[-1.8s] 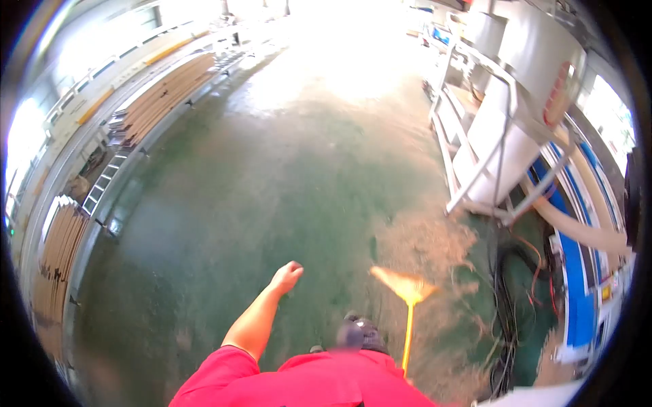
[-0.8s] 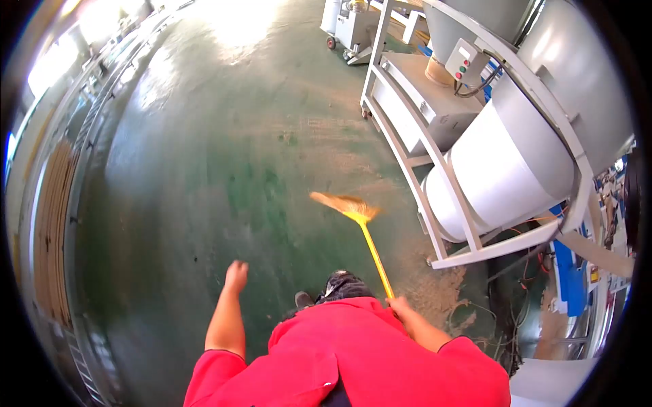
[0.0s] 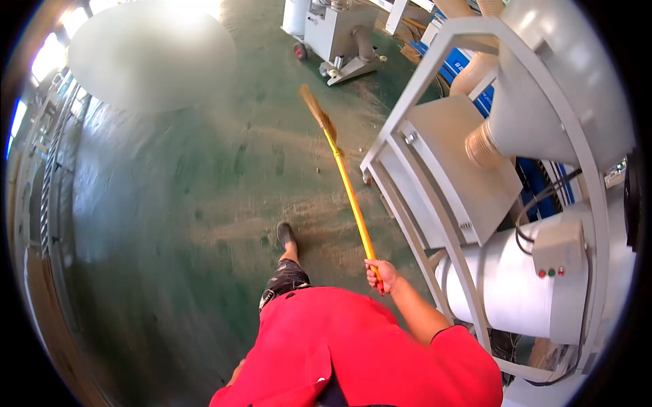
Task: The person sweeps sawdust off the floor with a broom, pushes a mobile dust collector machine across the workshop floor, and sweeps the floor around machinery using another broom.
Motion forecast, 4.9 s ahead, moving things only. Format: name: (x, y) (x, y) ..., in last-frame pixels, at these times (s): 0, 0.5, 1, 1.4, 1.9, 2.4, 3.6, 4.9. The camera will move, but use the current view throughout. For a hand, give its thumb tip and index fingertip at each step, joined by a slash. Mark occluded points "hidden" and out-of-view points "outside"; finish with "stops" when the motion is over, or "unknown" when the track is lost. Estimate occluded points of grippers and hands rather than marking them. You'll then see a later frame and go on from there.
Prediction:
yellow-handled straw broom: (338, 160) (344, 71) (373, 54) (358, 71) (371, 43) (386, 80) (367, 67) (359, 27)
left hand: (252, 346)/(251, 348) (263, 45)/(264, 48) (242, 92)/(240, 95) (310, 15)/(310, 19) (315, 21)/(314, 24) (300, 20)/(298, 22) (301, 29)/(299, 31) (305, 17)/(303, 19)
right hand: (366, 261)/(370, 268) (339, 104)/(345, 107) (357, 62)/(357, 64) (351, 70)/(350, 71) (351, 41)/(351, 43) (366, 70)/(368, 75) (321, 52)/(329, 65) (341, 28)/(344, 32)

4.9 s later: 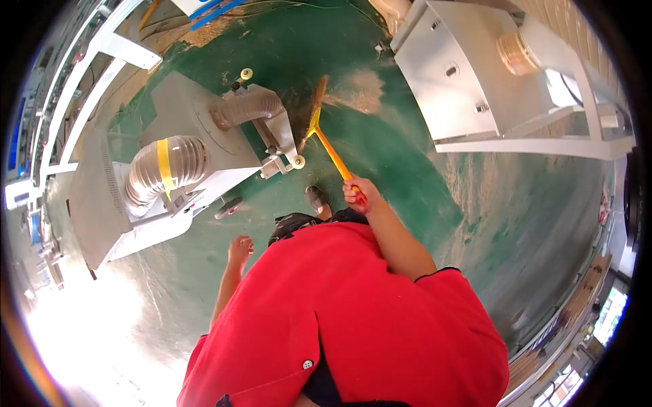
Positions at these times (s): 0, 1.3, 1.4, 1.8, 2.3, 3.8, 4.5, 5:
yellow-handled straw broom: (320, 134) (359, 27) (358, 17) outside outside (156, 18) (150, 20) (155, 17)
left hand: (248, 239)/(250, 239) (301, 156)/(303, 159) (298, 157)/(299, 161) (264, 101)/(267, 105) (245, 45)/(248, 50) (114, 65)/(116, 69) (104, 68)/(105, 71) (107, 65)/(108, 67)
right hand: (346, 182)/(346, 175) (389, 59)/(387, 55) (378, 40)/(378, 37) (342, 0)/outside outside (169, 12)/(175, 12) (145, 36)/(149, 40) (143, 37)/(147, 42)

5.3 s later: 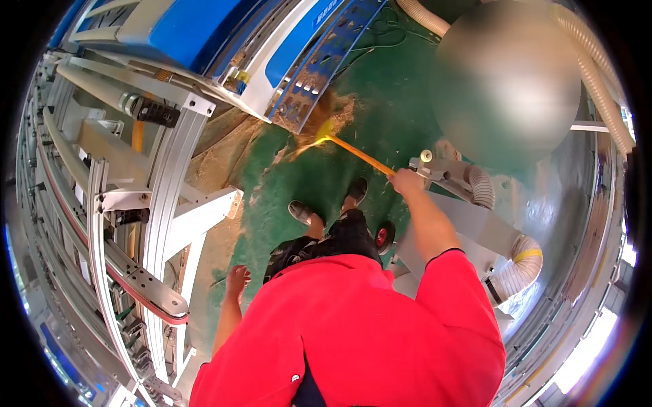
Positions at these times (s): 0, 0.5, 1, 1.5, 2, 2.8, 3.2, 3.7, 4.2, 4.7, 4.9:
yellow-handled straw broom: (337, 140) (357, 138) (442, 137) (450, 96) (441, 75) (473, 40) (496, 98) (512, 90) (495, 113) (488, 80) (491, 97)
left hand: (244, 268)/(246, 268) (275, 246)/(276, 246) (317, 210)/(316, 211) (313, 155)/(311, 159) (313, 69)/(311, 74) (388, 13)/(383, 17) (415, 15)/(410, 18) (443, 5)/(438, 6) (436, 1)/(431, 1) (452, 11)/(448, 12) (449, 7)/(444, 8)
right hand: (389, 177)/(401, 180) (421, 173)/(430, 175) (482, 165)/(487, 169) (495, 145)/(502, 155) (478, 114)/(486, 125) (488, 73)/(488, 85) (508, 133)/(509, 147) (512, 113)/(507, 125) (489, 122)/(481, 131) (498, 108)/(499, 120) (497, 122)/(498, 133)

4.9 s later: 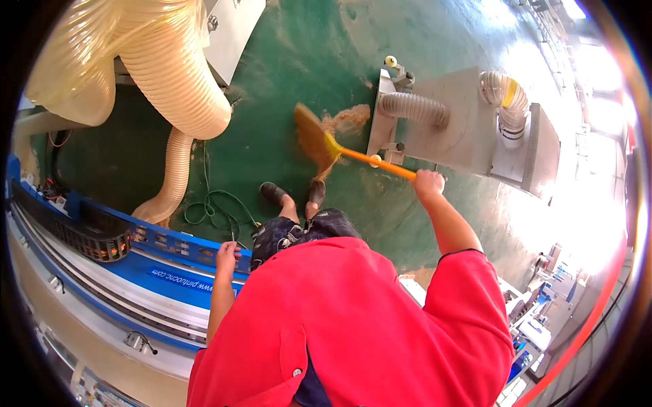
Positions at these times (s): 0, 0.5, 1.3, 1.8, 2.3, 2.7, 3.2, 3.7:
yellow-handled straw broom: (346, 153) (378, 137) (348, 167) (371, 121) (373, 92) (378, 65) (358, 65) (374, 101)
left hand: (233, 242)/(236, 244) (240, 243)/(242, 245) (231, 236)/(233, 237) (215, 238)/(217, 240) (240, 209)/(243, 211) (237, 220)/(240, 222) (245, 205)/(247, 207) (247, 198)/(250, 201)
right hand: (410, 182)/(420, 181) (435, 195)/(446, 195) (361, 235)/(363, 235) (348, 162)/(348, 166) (356, 136)/(360, 138) (370, 111)/(373, 115) (398, 106)/(405, 117) (407, 159)/(412, 177)

